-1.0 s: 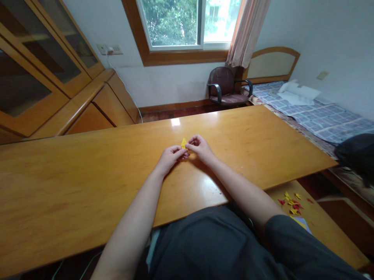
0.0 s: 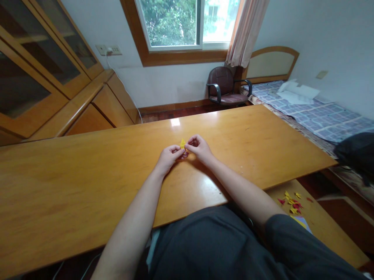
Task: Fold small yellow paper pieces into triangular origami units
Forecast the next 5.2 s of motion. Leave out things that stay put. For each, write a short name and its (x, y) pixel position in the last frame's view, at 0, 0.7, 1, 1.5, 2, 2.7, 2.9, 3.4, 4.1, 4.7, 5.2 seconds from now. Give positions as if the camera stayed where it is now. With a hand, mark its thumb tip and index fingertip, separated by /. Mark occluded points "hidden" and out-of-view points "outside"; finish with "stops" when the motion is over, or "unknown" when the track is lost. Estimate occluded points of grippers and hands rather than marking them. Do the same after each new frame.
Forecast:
right hand: (185, 146)/(190, 143) (185, 145)/(191, 142) (186, 144)/(192, 142) (186, 144)/(192, 141) (184, 147)/(188, 140) (186, 147)/(187, 142) (186, 148)/(189, 143) (185, 148)/(187, 141) (191, 140)/(193, 137) (186, 147)/(190, 150) (187, 145)/(191, 149)

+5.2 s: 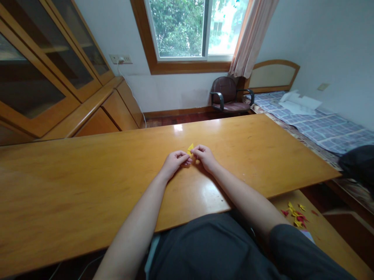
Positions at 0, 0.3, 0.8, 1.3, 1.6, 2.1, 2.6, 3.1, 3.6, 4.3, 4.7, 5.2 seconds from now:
small yellow origami paper: (191, 149) (191, 149) (191, 149) (190, 151) (188, 152) (189, 154) (190, 154) (189, 155) (188, 156) (188, 159) stops

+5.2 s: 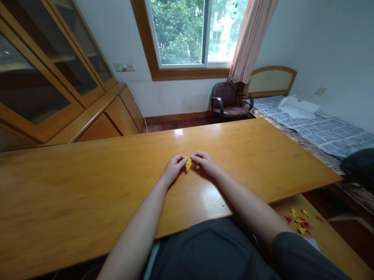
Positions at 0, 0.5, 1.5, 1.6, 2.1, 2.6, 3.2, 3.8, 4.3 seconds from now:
small yellow origami paper: (188, 164) (188, 166) (190, 166) (190, 166) (190, 165) (189, 166) (190, 165) (191, 160) (193, 157)
right hand: (191, 157)/(191, 161) (191, 159)/(191, 161) (191, 159)/(191, 161) (191, 159)/(192, 161) (192, 157)/(192, 161) (191, 160)/(190, 161) (193, 155)/(192, 160) (193, 155)/(194, 158) (196, 152)/(198, 155)

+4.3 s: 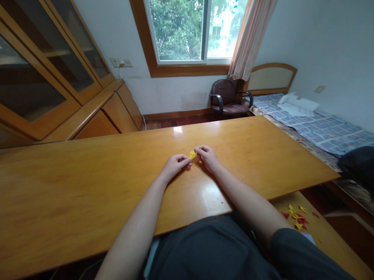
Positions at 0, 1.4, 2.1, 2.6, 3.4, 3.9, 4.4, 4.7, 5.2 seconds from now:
left hand: (192, 160)/(190, 163) (187, 156)/(186, 158) (187, 156)/(186, 158) (187, 155)/(187, 157) (187, 154)/(189, 155) (187, 156)/(186, 152) (188, 156)/(185, 157) stops
right hand: (195, 149)/(197, 152) (190, 156)/(189, 153) (189, 156)/(189, 155) stops

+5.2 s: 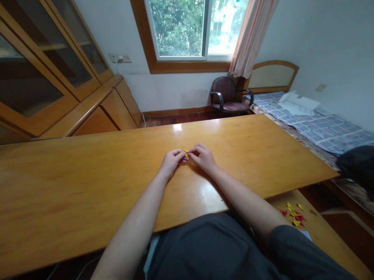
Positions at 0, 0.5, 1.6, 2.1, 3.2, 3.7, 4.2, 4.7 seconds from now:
small yellow origami paper: (186, 153) (185, 153) (185, 152) (185, 153) (188, 153) (191, 157) (191, 159) (187, 151)
right hand: (190, 154)/(189, 155) (189, 155)/(187, 156) (188, 157)/(186, 155) (189, 157)/(186, 155) (191, 152)/(191, 146) (192, 152)/(194, 139) (191, 155)/(194, 138) (192, 151)/(192, 149)

